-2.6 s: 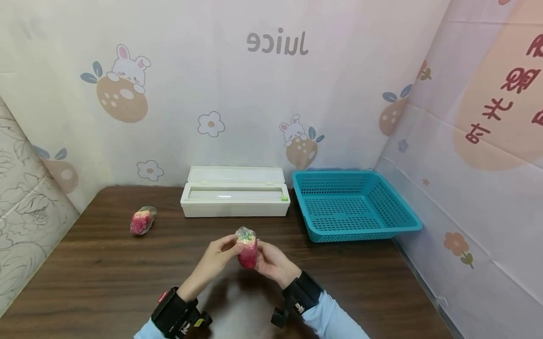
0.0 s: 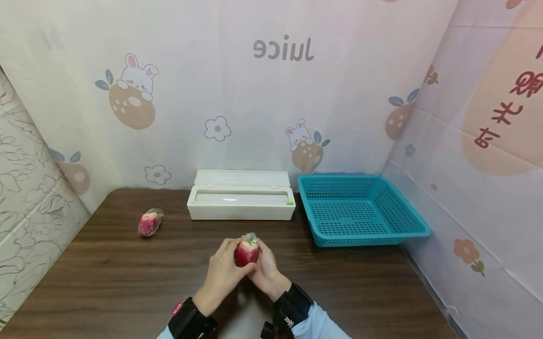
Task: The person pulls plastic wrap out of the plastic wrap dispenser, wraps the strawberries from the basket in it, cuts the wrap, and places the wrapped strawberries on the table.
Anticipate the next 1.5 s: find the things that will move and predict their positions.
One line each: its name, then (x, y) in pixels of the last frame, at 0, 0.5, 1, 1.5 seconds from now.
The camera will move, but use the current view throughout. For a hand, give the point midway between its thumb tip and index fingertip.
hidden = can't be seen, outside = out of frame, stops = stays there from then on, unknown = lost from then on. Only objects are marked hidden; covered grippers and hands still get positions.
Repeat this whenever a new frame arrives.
plastic-wrapped strawberry: (248, 250) (176, 225) (172, 213) (174, 215)
left hand: (257, 253) (182, 229) (178, 216) (180, 217)
right hand: (257, 239) (275, 243) (280, 253) (281, 257)

